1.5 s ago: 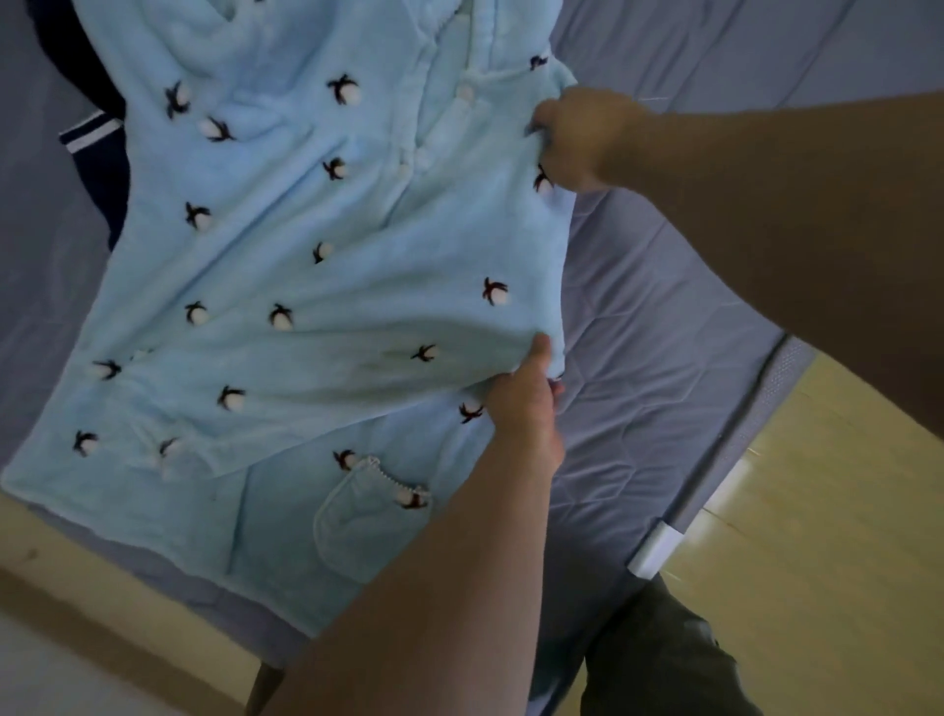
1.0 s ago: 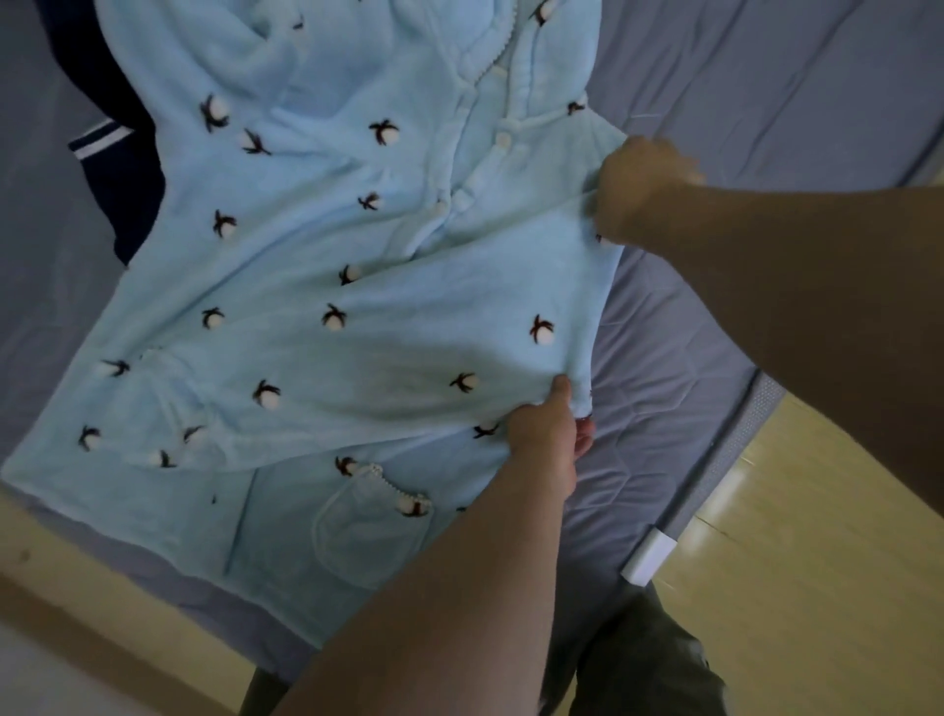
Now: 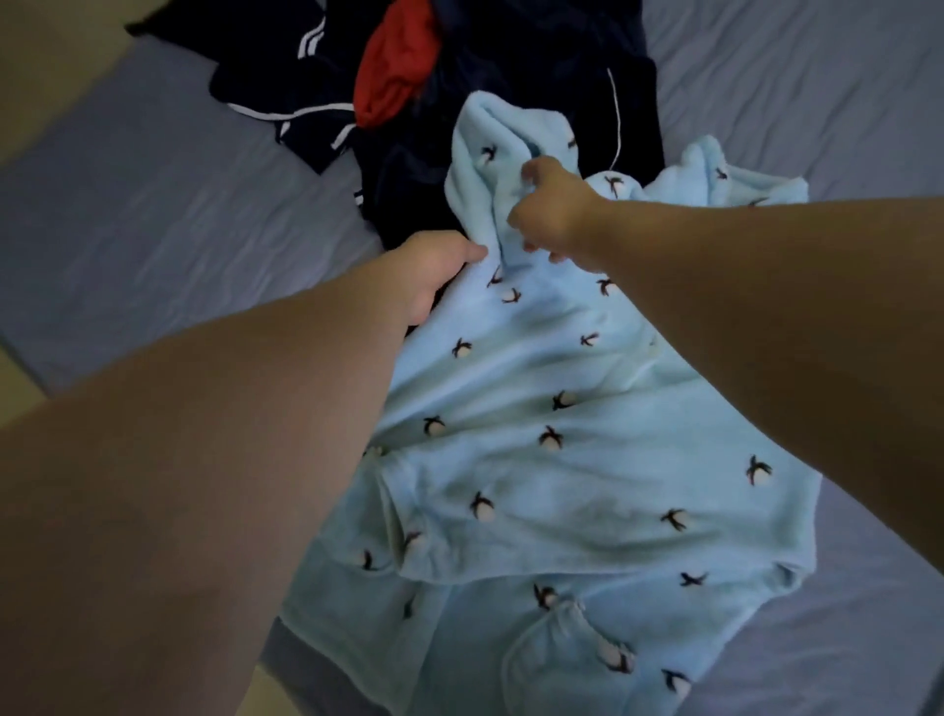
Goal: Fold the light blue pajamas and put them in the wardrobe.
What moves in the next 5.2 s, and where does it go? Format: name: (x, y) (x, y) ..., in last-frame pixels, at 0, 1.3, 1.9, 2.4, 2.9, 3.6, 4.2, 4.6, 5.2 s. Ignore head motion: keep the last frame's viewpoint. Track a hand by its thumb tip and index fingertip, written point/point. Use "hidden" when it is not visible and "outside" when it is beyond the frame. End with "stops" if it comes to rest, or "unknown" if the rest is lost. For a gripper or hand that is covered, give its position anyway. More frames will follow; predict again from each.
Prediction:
light blue fleece pajama top: (568, 413) (563, 402) (556, 423) (565, 432) (576, 432) (582, 432) (565, 438) (552, 438) (570, 441)
left hand: (481, 247)/(482, 261) (474, 211)/(490, 218) (476, 321)/(488, 288) (411, 250)/(434, 296) (468, 308)/(486, 316) (494, 325)/(480, 339) (546, 586)/(542, 588) (520, 535)/(493, 550) (447, 279)/(457, 294)
right hand: (518, 206)/(522, 163) (506, 180)/(518, 185) (505, 194)/(519, 224) (568, 343)/(549, 347) (517, 372)/(537, 372) (599, 613)/(600, 585) (603, 639)/(630, 667) (648, 570)/(666, 583) (585, 218)/(574, 214)

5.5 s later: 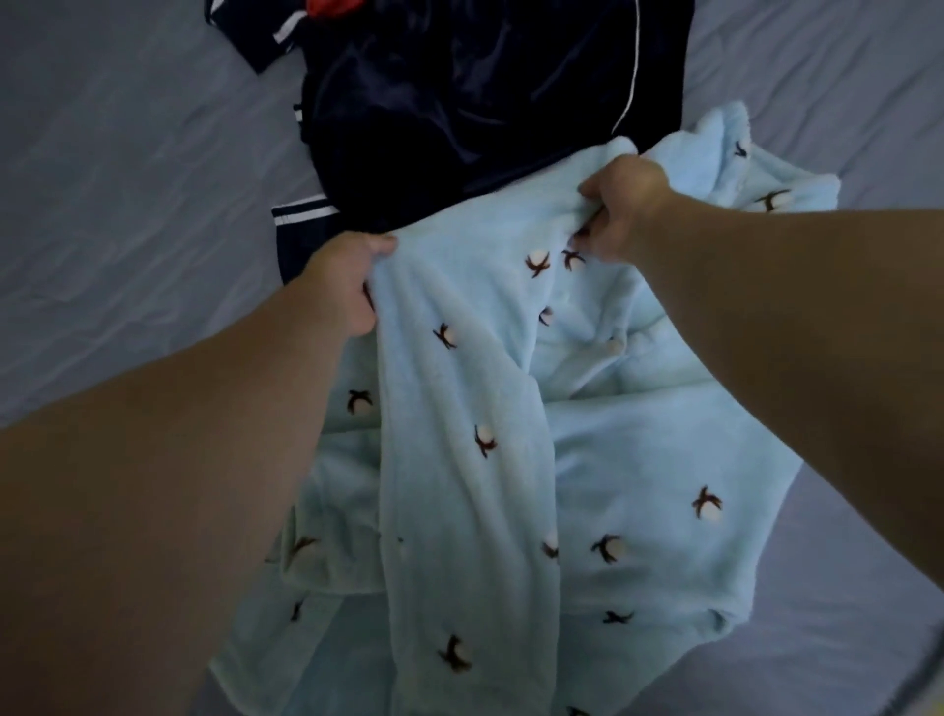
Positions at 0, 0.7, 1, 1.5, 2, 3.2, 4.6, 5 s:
light blue fleece pajama top: (509, 421) (486, 409) (480, 423) (494, 441) (574, 443) (421, 574) (413, 542) (359, 580)
left hand: (402, 245)/(406, 253) (419, 569)/(401, 589) (403, 628)/(396, 648) (418, 544)/(360, 497) (604, 219)/(609, 150) (254, 519)/(281, 496) (477, 577)/(350, 495) (451, 582)/(362, 494)
right hand: (583, 201)/(575, 187) (520, 450)/(552, 458) (500, 621)/(524, 611) (582, 572)/(606, 577) (829, 350)/(876, 321) outside/(417, 697) (463, 478)/(482, 417) (355, 637)/(366, 497)

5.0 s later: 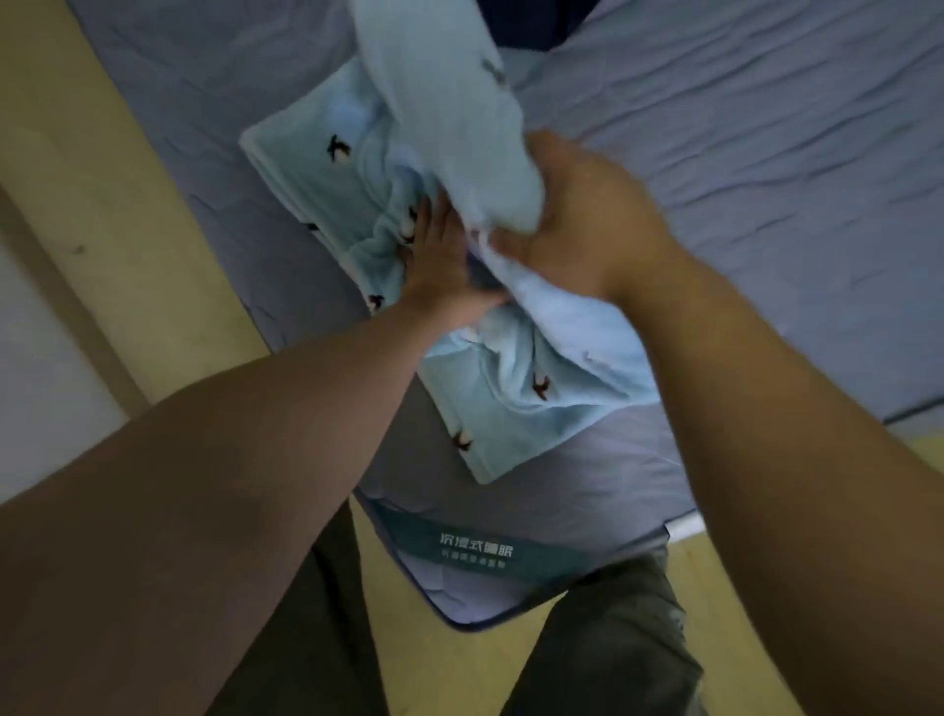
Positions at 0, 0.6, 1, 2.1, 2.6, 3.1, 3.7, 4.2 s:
light blue fleece pajama top: (465, 236) (401, 280) (404, 267) (426, 149) (469, 263) (476, 346) (480, 367) (472, 402)
left hand: (520, 282)/(459, 198) (327, 190)/(318, 219) (319, 162)/(361, 189) (194, 148)/(308, 147) (397, 366)/(409, 337) (461, 252)/(413, 251) (436, 332)/(425, 342) (436, 398)/(455, 329)
right hand: (490, 226)/(516, 132) (393, 366)/(401, 359) (550, 366)/(493, 431) (584, 203)/(624, 181) (464, 458)/(458, 322) (499, 526)/(448, 438) (457, 601)/(457, 577) (449, 630)/(435, 587)

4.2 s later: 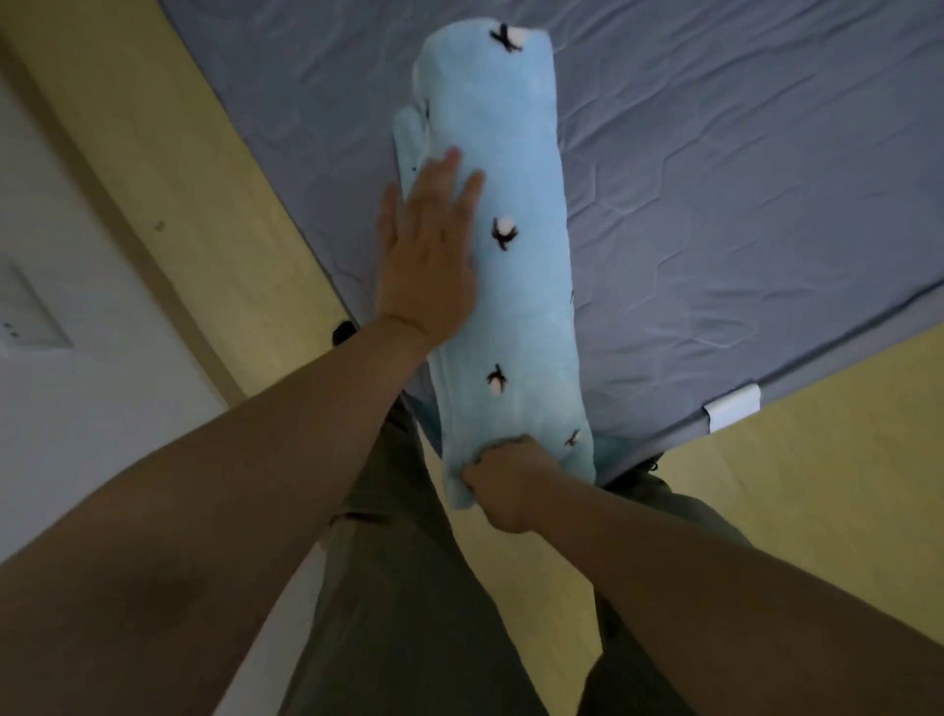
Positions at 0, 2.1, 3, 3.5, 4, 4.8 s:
light blue fleece pajama top: (501, 266) (505, 308) (513, 300) (482, 254) (478, 215) (491, 199)
left hand: (468, 254)/(480, 176) (431, 350)/(419, 252) (483, 358)/(499, 284) unknown
right hand: (494, 499)/(479, 466) (543, 313)/(531, 329) unknown

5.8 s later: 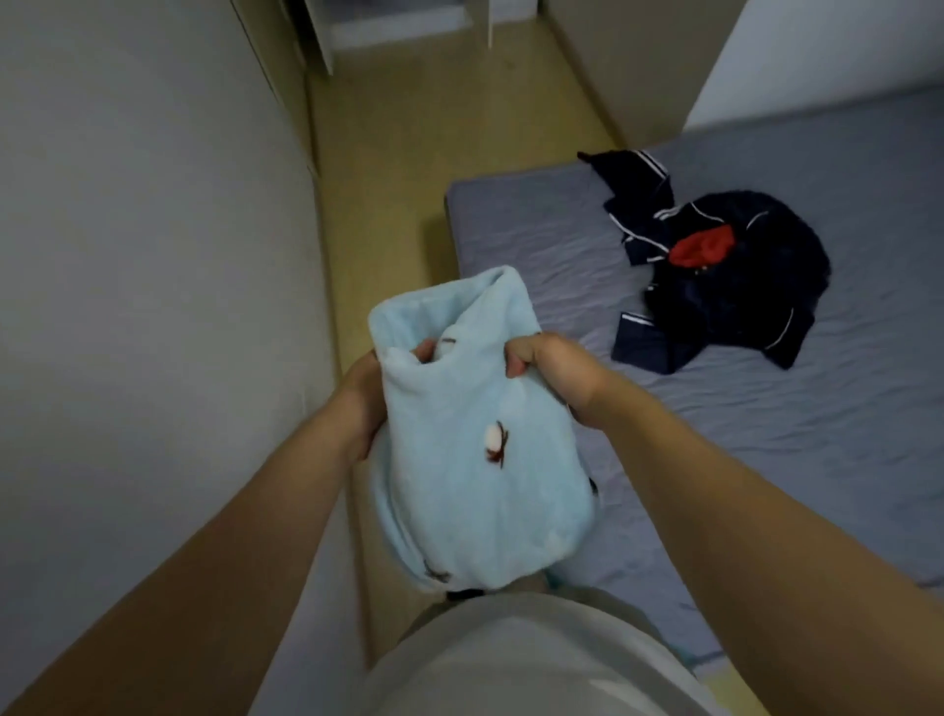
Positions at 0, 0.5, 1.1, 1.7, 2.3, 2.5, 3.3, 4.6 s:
light blue fleece pajama top: (475, 443) (405, 360) (363, 80) outside outside outside outside outside
left hand: (412, 367)/(413, 371) (348, 268)/(357, 275) (342, 15)/(335, 32) outside outside outside outside outside
right hand: (511, 382)/(489, 375) (447, 246)/(443, 234) (408, 24)/(396, 33) outside outside outside outside outside

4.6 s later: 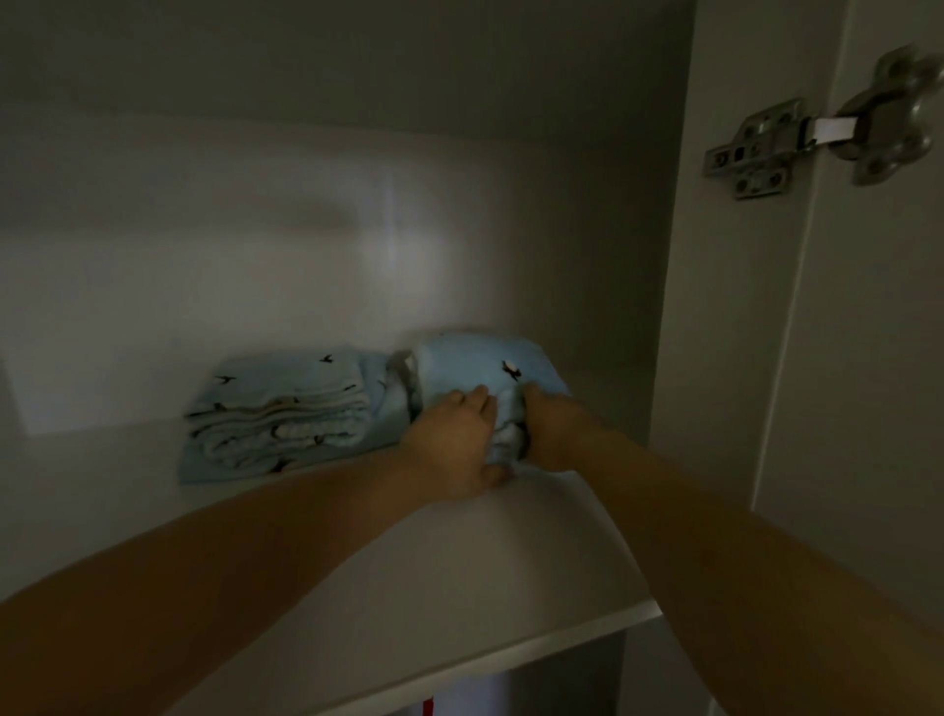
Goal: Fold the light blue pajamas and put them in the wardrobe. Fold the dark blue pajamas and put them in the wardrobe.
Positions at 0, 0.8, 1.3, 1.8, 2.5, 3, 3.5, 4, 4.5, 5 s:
light blue fleece pajama top: (484, 381) (463, 362) (466, 362) (461, 388) (461, 388) hidden hidden hidden hidden hidden
left hand: (505, 458)/(493, 393) (458, 416)/(458, 393) (462, 414)/(445, 399) (417, 418)/(408, 438) outside unknown
right hand: (526, 435)/(530, 413) (498, 422)/(498, 396) (508, 402)/(507, 395) (517, 400)/(505, 406) unknown

